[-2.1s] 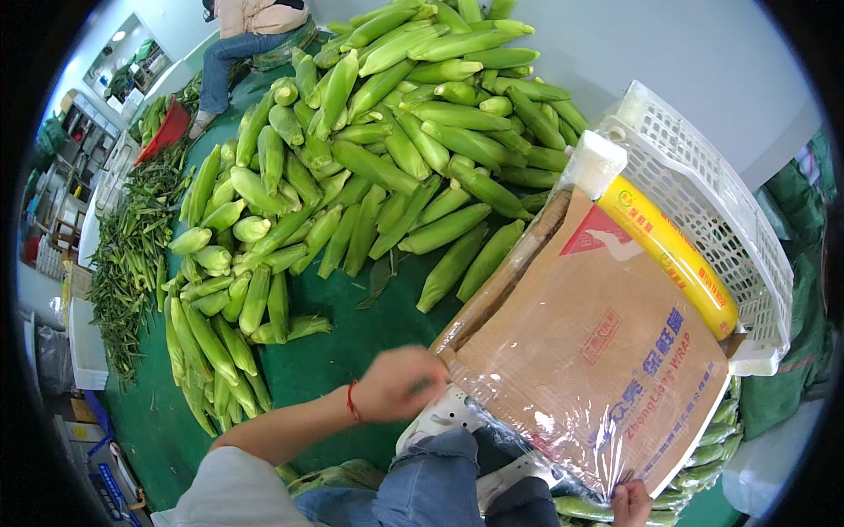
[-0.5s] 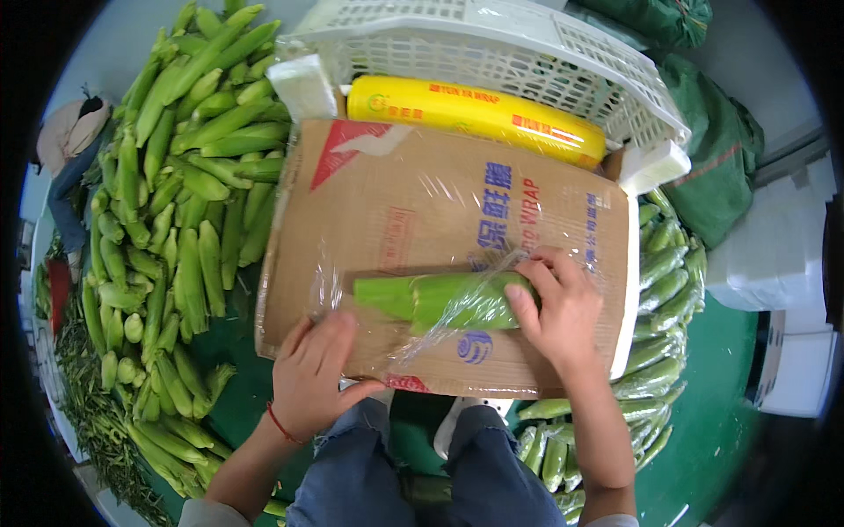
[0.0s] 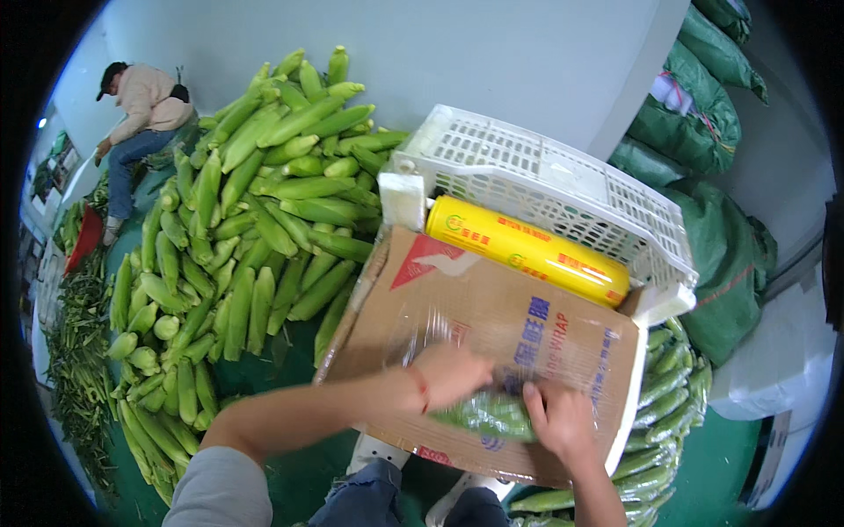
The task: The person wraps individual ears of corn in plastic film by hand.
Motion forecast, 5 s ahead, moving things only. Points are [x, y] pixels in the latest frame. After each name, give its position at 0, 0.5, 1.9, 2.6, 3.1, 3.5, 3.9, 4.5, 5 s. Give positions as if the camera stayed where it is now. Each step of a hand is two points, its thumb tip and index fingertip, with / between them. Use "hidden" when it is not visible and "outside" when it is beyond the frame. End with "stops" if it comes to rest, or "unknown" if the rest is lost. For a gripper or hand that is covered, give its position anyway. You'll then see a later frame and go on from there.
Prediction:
green ear of corn: [485, 412] [491, 412] [530, 433] [638, 500] [634, 507] [640, 520] stops
green ear of corn: [323, 290] [323, 290] [323, 290] [323, 290] [323, 290] [323, 290] [323, 290] [328, 286] [500, 424]
clear plastic film sheet: [468, 369] [435, 372] [497, 323] [497, 323] [497, 323] [507, 326] [459, 406] [469, 399] [473, 384]
left hand: [486, 383]/[477, 376] [485, 414]/[488, 380] [448, 312]/[460, 313] outside/[578, 495] [392, 469]/[417, 449] [421, 341]/[435, 305] [365, 426]/[375, 416] [323, 321]/[307, 303] [449, 432]/[489, 396]
right hand: [527, 393]/[537, 400] [502, 426]/[512, 371] [497, 486]/[504, 437] [615, 508]/[596, 476] [595, 524]/[629, 512] [554, 407]/[570, 383] [596, 460]/[595, 456] [561, 470]/[555, 471] [565, 479]/[555, 487]

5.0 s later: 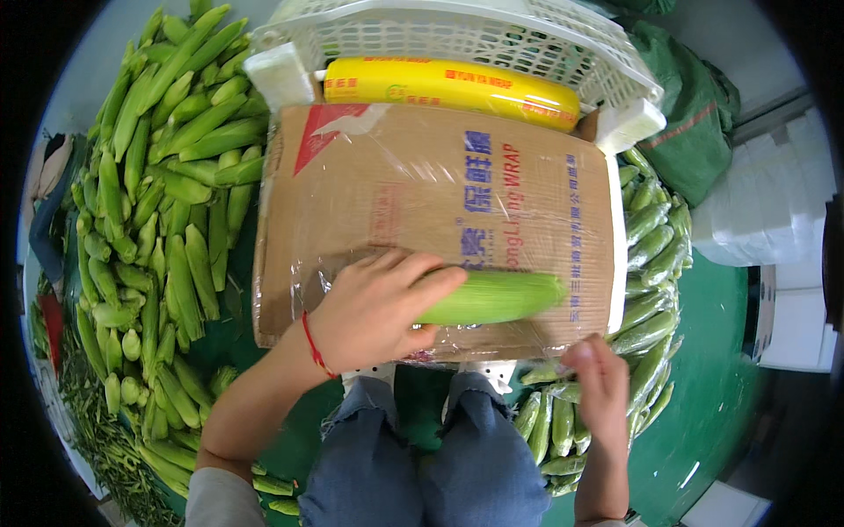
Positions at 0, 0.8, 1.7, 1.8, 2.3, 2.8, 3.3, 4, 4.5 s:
green ear of corn: [481, 298] [474, 323] [565, 334] [649, 312] [530, 385] [636, 366] [640, 420] hidden hidden
green ear of corn: [299, 219] [299, 219] [299, 219] [299, 219] [299, 219] [299, 219] [299, 219] [299, 219] [306, 200]
clear plastic film sheet: [435, 257] [448, 253] [437, 156] stops
left hand: [424, 323]/[455, 265] [426, 370]/[428, 310] [502, 345]/[526, 236] [516, 334]/[535, 229] [380, 273]/[403, 287] [531, 414]/[532, 331] [364, 390]/[377, 368] [317, 418]/[310, 396] [333, 220]/[314, 201]
right hand: [576, 349]/[567, 360] [459, 312]/[490, 294] [553, 339]/[491, 385] [509, 343]/[457, 424] [577, 433]/[585, 407] [607, 373]/[620, 333] [605, 431]/[635, 424] [623, 380]/[641, 364] [562, 341]/[558, 319]

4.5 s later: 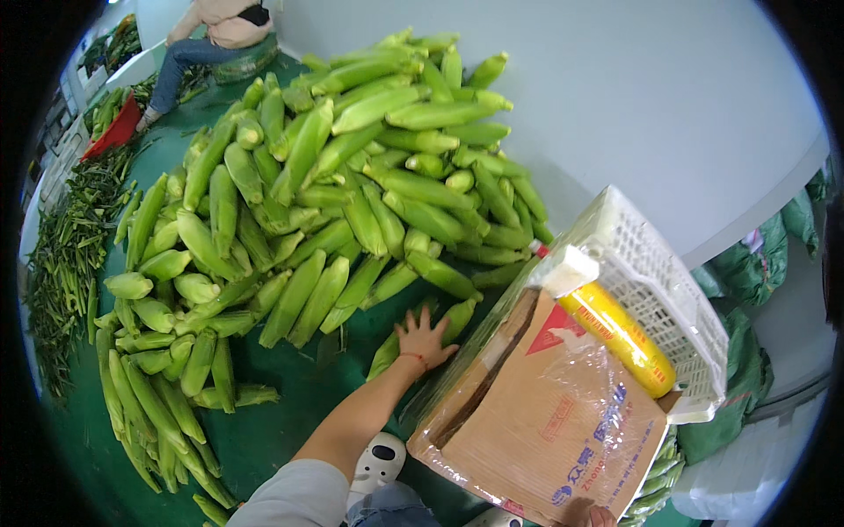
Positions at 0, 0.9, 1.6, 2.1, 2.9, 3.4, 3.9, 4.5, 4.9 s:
green ear of corn: [442, 275] [424, 268] hidden hidden hidden hidden hidden hidden hidden
green ear of corn: [498, 275] [498, 275] [498, 275] [498, 275] [498, 275] [475, 286] [438, 302] stops
green ear of corn: hidden [494, 189] [494, 189] [494, 189] [494, 189] [494, 189] [495, 229] hidden hidden
left hand: [454, 349]/[446, 320] [437, 297]/[458, 282] [462, 275]/[481, 263] [476, 275]/[502, 263] [387, 375]/[401, 350] [442, 321]/[454, 288] [483, 237]/[494, 229] [492, 253]/[507, 228] [495, 237]/[505, 205]
right hand: [584, 523]/[592, 510] [502, 388]/[488, 367] [434, 340]/[439, 327] [454, 342]/[442, 321] [437, 339]/[439, 320] [440, 334]/[440, 312] [428, 333]/[427, 313] [431, 334]/[428, 314] [393, 363]/[394, 345]

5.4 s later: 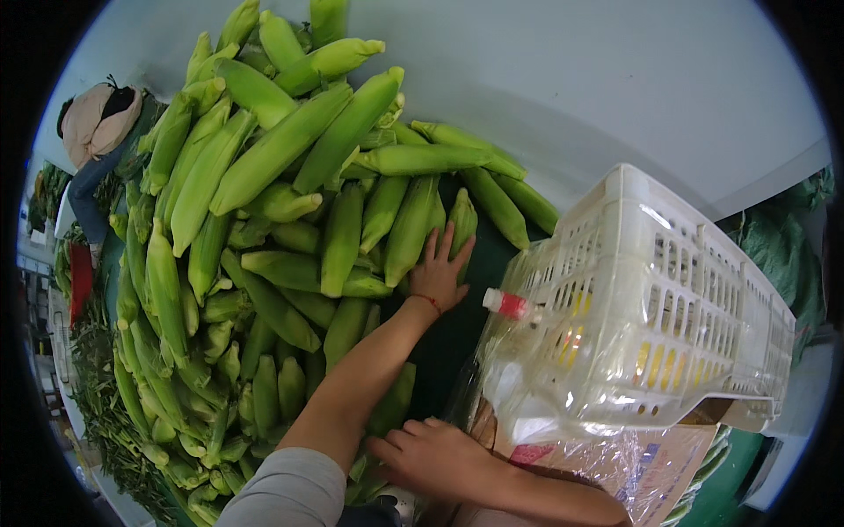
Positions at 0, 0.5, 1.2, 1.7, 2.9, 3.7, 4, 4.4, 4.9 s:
green ear of corn: [422, 159] [422, 159] [422, 159] [486, 198] hidden hidden hidden hidden hidden
green ear of corn: [530, 203] [530, 203] [530, 203] [530, 203] [530, 203] [530, 203] [502, 206] [488, 216] [499, 249]
green ear of corn: [497, 207] [497, 207] [497, 207] [497, 207] [497, 207] [497, 207] [497, 207] [467, 187] [468, 232]
left hand: [461, 287]/[476, 241] [452, 342]/[449, 296] [306, 452]/[297, 407] [459, 224]/[440, 190] [405, 328]/[425, 285] [494, 251]/[508, 241] [527, 243]/[530, 231] [490, 252]/[495, 219] [508, 282]/[504, 235]
right hand: [383, 470]/[383, 449] [389, 465]/[389, 442] [385, 466]/[383, 442] [386, 471]/[380, 446] [378, 463]/[381, 445] [378, 457]/[392, 459] [392, 464]/[400, 466] [391, 466]/[406, 467] [406, 441]/[425, 446]

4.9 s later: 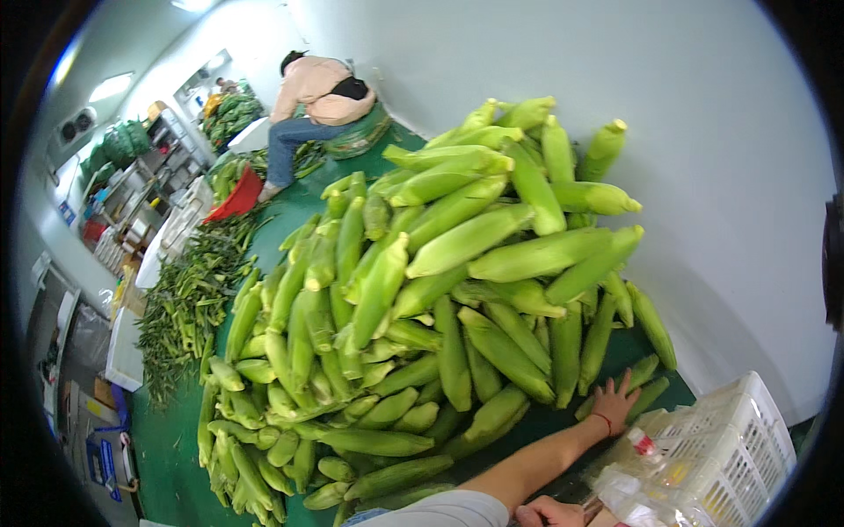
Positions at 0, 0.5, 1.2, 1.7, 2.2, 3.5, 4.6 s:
green ear of corn: [642, 399] [593, 446] hidden hidden hidden hidden hidden
green ear of corn: [630, 378] [594, 417] hidden hidden hidden hidden hidden
green ear of corn: [651, 325] [651, 325] [651, 325] [648, 325] [638, 360] [597, 418] hidden
left hand: [622, 429]/[639, 389] [596, 449]/[612, 412] [437, 448]/[455, 435] [655, 362]/[661, 344] [618, 400]/[616, 386] [577, 446]/[565, 411] outside/[336, 520]
right hand: [520, 508]/[527, 518] [525, 508]/[535, 517] [502, 510]/[510, 513] [517, 522]/outside [520, 521]/outside [527, 492]/[521, 503] unknown

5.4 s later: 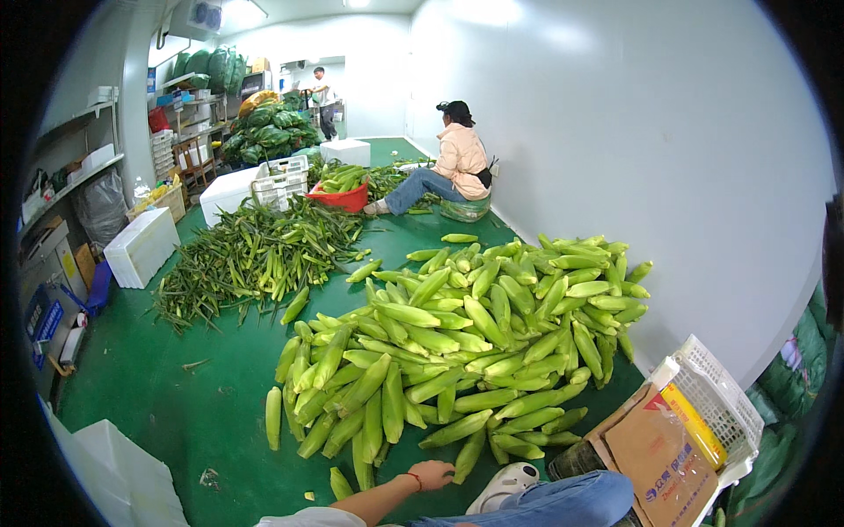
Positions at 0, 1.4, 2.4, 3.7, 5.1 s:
green ear of corn: hidden [522, 460] [522, 460] [519, 456] [636, 449]
clear plastic film sheet: [673, 441] [673, 441] [665, 430] [623, 462] [630, 451]
printed cardboard box with film roll: [655, 461] [642, 444] [655, 439] stops
left hand: [452, 481]/[453, 473] [575, 408]/[579, 405] [627, 411]/[636, 403] [500, 457]/[512, 448] [609, 453]/[632, 433]
right hand: outside outside [661, 480]/[669, 475] outside [645, 524]/[643, 525]

